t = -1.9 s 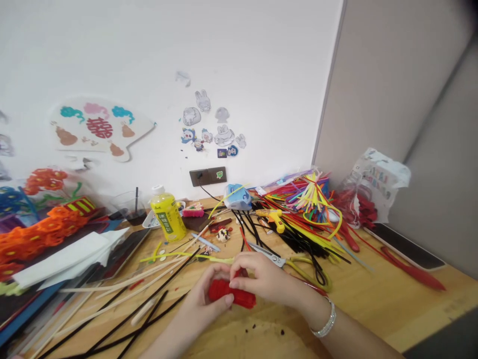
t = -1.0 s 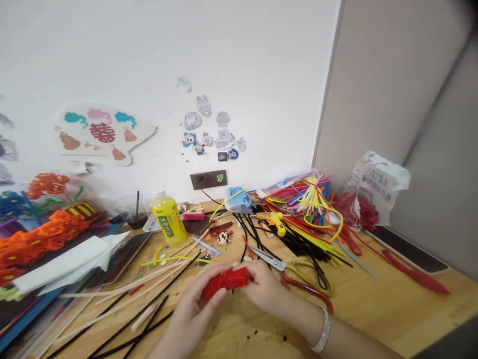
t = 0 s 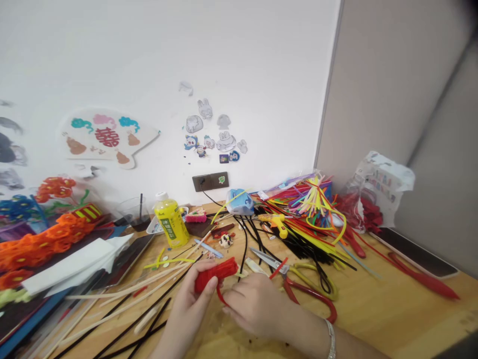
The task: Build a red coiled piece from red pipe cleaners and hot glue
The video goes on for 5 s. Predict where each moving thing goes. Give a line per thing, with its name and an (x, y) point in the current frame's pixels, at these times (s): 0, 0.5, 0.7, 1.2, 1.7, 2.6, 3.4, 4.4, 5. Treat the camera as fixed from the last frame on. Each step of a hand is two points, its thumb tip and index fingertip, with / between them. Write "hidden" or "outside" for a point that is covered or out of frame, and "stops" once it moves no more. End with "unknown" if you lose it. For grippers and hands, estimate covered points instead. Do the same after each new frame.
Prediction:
red coiled pipe cleaner piece: (216, 274) (230, 293) (233, 297) (226, 290) (222, 276) (229, 288) (222, 281) (228, 296) (224, 279)
left hand: (217, 273)/(217, 266) (234, 295)/(237, 290) (233, 298)/(236, 293) (225, 294)/(228, 281) (220, 282)/(224, 270) (225, 295)/(230, 278) (221, 280)/(223, 273) (228, 295)/(229, 287) (221, 284)/(227, 270)
right hand: (224, 309)/(228, 306) (234, 280)/(234, 281) (233, 282)/(237, 281) (228, 282)/(232, 286) (230, 301)/(234, 306) (225, 291)/(228, 298) (243, 288)/(244, 295) (236, 273)/(241, 277) (231, 300)/(226, 307)

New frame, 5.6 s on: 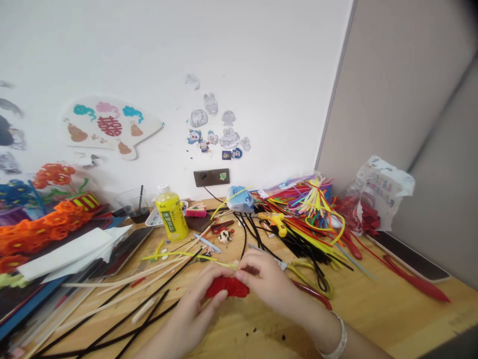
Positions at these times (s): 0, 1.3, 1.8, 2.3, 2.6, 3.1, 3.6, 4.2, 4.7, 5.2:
red coiled pipe cleaner piece: (227, 286) (228, 279) (227, 279) (227, 273) (227, 273) (226, 281) (226, 290) (232, 274) (224, 273) (215, 269)
left hand: (226, 290)/(234, 277) (221, 287)/(227, 268) (222, 285)/(226, 267) (225, 283)/(222, 257) (226, 280)/(225, 266) (220, 275)/(225, 276) (223, 283)/(227, 286) (224, 281)/(231, 277) (224, 277)/(219, 256) (222, 270)/(221, 261)
right hand: (235, 273)/(236, 279) (232, 286)/(225, 277) (232, 286)/(225, 278) (234, 281)/(231, 277) (237, 277)/(231, 275) (235, 286)/(226, 281) (232, 293)/(225, 294) (237, 279)/(229, 278) (231, 284)/(229, 276) (226, 287)/(222, 282)

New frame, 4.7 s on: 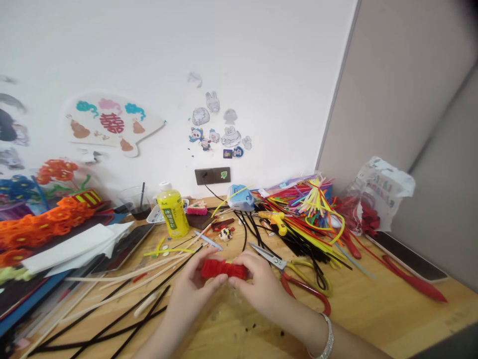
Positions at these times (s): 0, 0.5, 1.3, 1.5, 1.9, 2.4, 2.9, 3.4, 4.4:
red coiled pipe cleaner piece: (225, 269) (216, 265) (225, 279) (224, 286) (225, 286) (222, 283) (222, 282) (223, 288) (222, 305)
left hand: (225, 273)/(220, 253) (223, 266)/(221, 258) (235, 278)/(237, 265) (236, 280)/(238, 269) (237, 273)/(238, 291) (234, 286)/(236, 282) (231, 285)/(233, 277) (233, 290)/(229, 286) (237, 312)/(233, 306)
right hand: (231, 281)/(229, 272) (227, 283)/(223, 278) (233, 278)/(231, 284) (231, 281)/(229, 288) (233, 272)/(230, 277) (231, 283)/(230, 288) (233, 279)/(231, 284) (233, 286)/(231, 292) (236, 312)/(238, 321)

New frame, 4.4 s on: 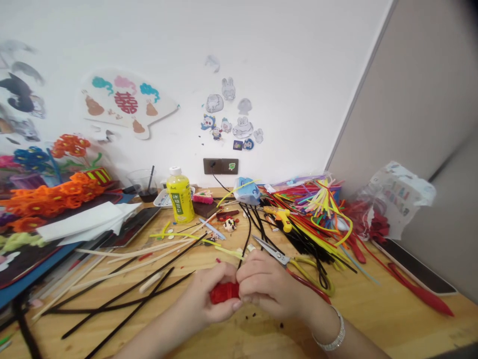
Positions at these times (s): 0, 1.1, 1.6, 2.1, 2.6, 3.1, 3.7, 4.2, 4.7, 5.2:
red coiled pipe cleaner piece: (227, 291) (233, 275) (235, 276) (236, 278) (234, 270) (237, 268) (237, 264) (230, 265) (229, 253) (226, 253)
left hand: (241, 299)/(237, 293) (231, 280)/(233, 277) (233, 282)/(234, 282) unknown
right hand: (243, 299)/(243, 308) (236, 276)/(236, 272) (239, 278)/(238, 274) (239, 279)/(239, 276) (237, 270)/(230, 259) (238, 263)/(230, 261) (240, 260)/(233, 260) (235, 262)/(233, 248) (237, 258)/(232, 258) (225, 277)/(227, 270)

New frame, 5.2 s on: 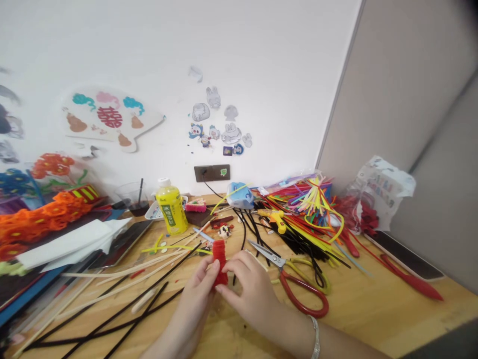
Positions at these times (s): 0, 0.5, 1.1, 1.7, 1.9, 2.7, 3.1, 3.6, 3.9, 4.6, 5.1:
red coiled pipe cleaner piece: (220, 262) (220, 267) (223, 268) (218, 264) (218, 266) (222, 276) (218, 273) (219, 273) (217, 277) (220, 280) (223, 278)
left hand: (225, 260)/(225, 260) (225, 262)/(224, 263) (227, 265)/(227, 262) (227, 264)/(224, 261) (226, 264)/(225, 262) (226, 274)/(229, 268) (232, 274)/(228, 271) (233, 276)/(228, 272) (232, 281)/(226, 277) (235, 283)/(228, 278) (230, 266)/(232, 274)
right hand: (220, 288)/(221, 280) (227, 272)/(228, 274) (231, 268)/(230, 272) (227, 276)/(224, 280) (232, 271)/(228, 277) (232, 277)/(229, 283) (230, 278)/(230, 282) (232, 273)/(230, 280) (226, 284)/(228, 291) (233, 272)/(232, 276) (234, 276)/(230, 283)

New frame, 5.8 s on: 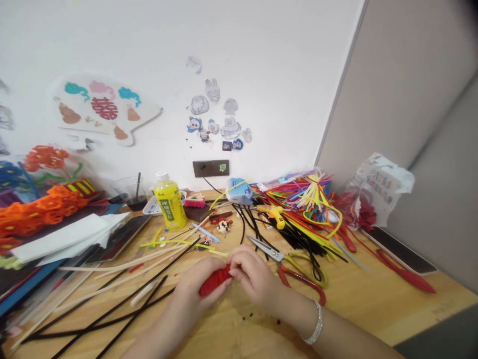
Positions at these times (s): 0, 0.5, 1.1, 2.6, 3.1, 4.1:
yellow hot glue gun: (276, 214) (276, 214) (276, 214) (252, 233) (250, 235) (278, 212)
left hand: (230, 279)/(233, 271) (221, 276)/(226, 271) (221, 277)/(224, 271) (220, 275)/(222, 265) (219, 272)/(218, 264) (219, 276)/(220, 268)
right hand: (233, 269)/(231, 277) (232, 273)/(228, 276) (231, 270)/(228, 272) (262, 238)/(260, 213) (263, 240)/(258, 217) (279, 219)/(284, 203)

